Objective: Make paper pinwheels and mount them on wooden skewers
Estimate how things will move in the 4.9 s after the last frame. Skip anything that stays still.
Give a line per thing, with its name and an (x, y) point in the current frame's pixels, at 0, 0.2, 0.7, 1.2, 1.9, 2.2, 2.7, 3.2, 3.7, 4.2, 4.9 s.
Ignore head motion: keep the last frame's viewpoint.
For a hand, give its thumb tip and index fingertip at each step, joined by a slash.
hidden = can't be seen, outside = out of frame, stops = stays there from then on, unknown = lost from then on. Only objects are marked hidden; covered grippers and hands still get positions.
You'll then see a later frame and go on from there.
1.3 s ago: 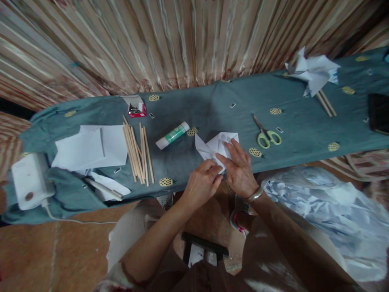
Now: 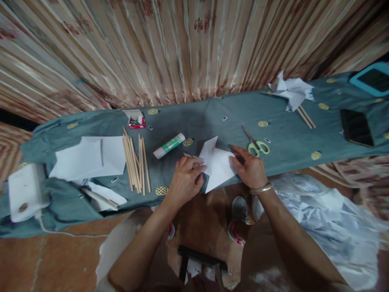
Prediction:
left hand: (201, 174)/(207, 168) (219, 189)/(217, 177) (217, 182)/(218, 179) (202, 166)/(205, 165) (205, 163)/(205, 164) (205, 162)/(205, 164) (205, 162)/(205, 163) (205, 161)/(205, 162) (206, 162)/(206, 163) (207, 161)/(208, 161) (214, 167)/(217, 166)
right hand: (231, 157)/(231, 147) (232, 160)/(232, 151) (236, 163)/(236, 154) (235, 162)/(235, 153) (236, 162)/(235, 153) (235, 163)/(234, 153) (234, 164)/(231, 156) (235, 164)/(231, 152) (230, 170)/(219, 160) (226, 171)/(214, 163) (240, 161)/(231, 151)

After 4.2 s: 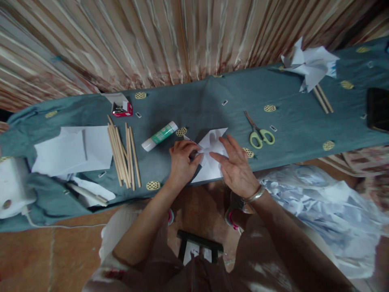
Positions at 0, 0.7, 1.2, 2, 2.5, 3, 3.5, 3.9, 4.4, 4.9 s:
left hand: (201, 153)/(202, 153) (209, 160)/(213, 159) (210, 160)/(213, 160) (214, 166)/(212, 160) stops
right hand: (222, 164)/(209, 156) (239, 154)/(229, 142) (248, 165)/(242, 154) (239, 173)/(231, 159) (229, 168)/(222, 165) (219, 160)/(218, 161) (224, 163)/(219, 163) (230, 168)/(225, 166) (230, 159)/(225, 159) (216, 157)/(216, 158)

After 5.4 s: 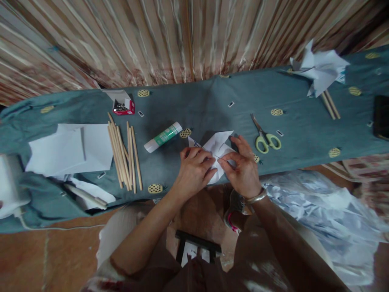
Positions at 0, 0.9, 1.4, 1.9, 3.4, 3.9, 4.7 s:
left hand: (217, 170)/(217, 163) (217, 170)/(218, 161) (217, 169)/(217, 161) (217, 168)/(217, 162) (197, 162)/(177, 137) (214, 165)/(192, 133) (218, 156)/(199, 129)
right hand: (221, 160)/(220, 162) (221, 159)/(221, 162) (232, 152)/(231, 147) (231, 148)/(233, 143) (218, 158)/(222, 141) (219, 157)/(223, 144) (222, 155)/(229, 139)

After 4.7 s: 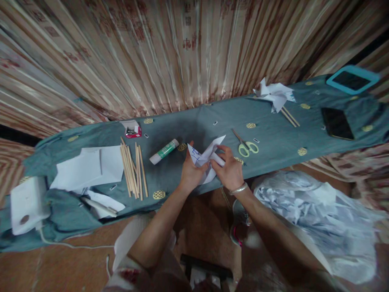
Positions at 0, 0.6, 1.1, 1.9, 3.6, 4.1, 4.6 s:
white paper pinwheel with blue writing: (208, 161) (209, 161) (212, 162) (202, 164) (180, 162) (178, 166) (157, 165)
left hand: (209, 162)/(193, 143) (212, 165)/(194, 144) (213, 168)/(207, 156) (202, 165)/(200, 161) (180, 164)/(178, 159) (176, 169)/(175, 165) (155, 166)/(150, 159)
right hand: (212, 160)/(216, 147) (213, 162)/(221, 143) (216, 160)/(227, 141) (201, 165)/(209, 151) (216, 175)/(219, 166) unknown

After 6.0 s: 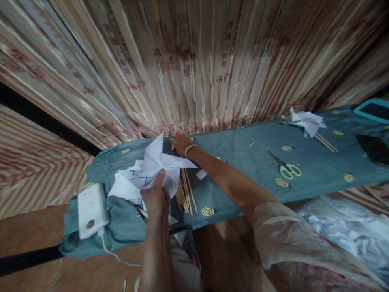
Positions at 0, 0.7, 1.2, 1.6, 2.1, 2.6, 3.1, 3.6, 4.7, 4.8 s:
white paper pinwheel with blue writing: (163, 168) (162, 168) (217, 169) (237, 168) (256, 171) (265, 175) stops
small metal thumbtack: hidden (185, 146) (207, 155) (229, 165) (270, 182) stops
left hand: (164, 170)/(158, 168) (164, 170)/(157, 168) (217, 171)/(208, 166) (240, 168)/(232, 165) (260, 173)/(253, 170) (268, 177)/(260, 172) (269, 179)/(260, 174) (271, 180)/(262, 174) (267, 180)/(258, 176) (267, 180)/(258, 177)
right hand: (175, 146)/(174, 145) (186, 145)/(186, 148) (248, 187)/(246, 189) (251, 187)/(250, 188) (274, 184)/(272, 187) (271, 181)/(271, 183) (275, 183)/(274, 185) stops

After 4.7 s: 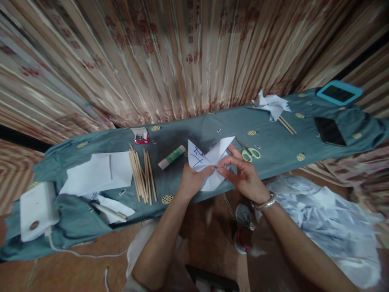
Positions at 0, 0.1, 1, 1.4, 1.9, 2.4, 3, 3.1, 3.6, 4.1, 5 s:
white paper pinwheel with blue writing: (214, 165) (214, 165) (214, 165) (215, 167) (218, 171) stops
left hand: (216, 167)/(210, 164) (216, 167)/(210, 164) (217, 167)/(213, 166) (217, 169)/(213, 167) (220, 171)/(216, 169) (218, 172)/(213, 172) (219, 172)/(214, 171) (220, 172)/(214, 171) (218, 172)/(213, 174) (219, 171)/(213, 172) (220, 174)/(214, 171)
right hand: (217, 170)/(219, 172) (217, 170)/(219, 172) (217, 169)/(222, 168) (218, 170)/(220, 159) (220, 177)/(221, 170) (219, 174)/(219, 170) (219, 175)/(217, 169) (219, 175)/(217, 169) (219, 176)/(218, 171) stops

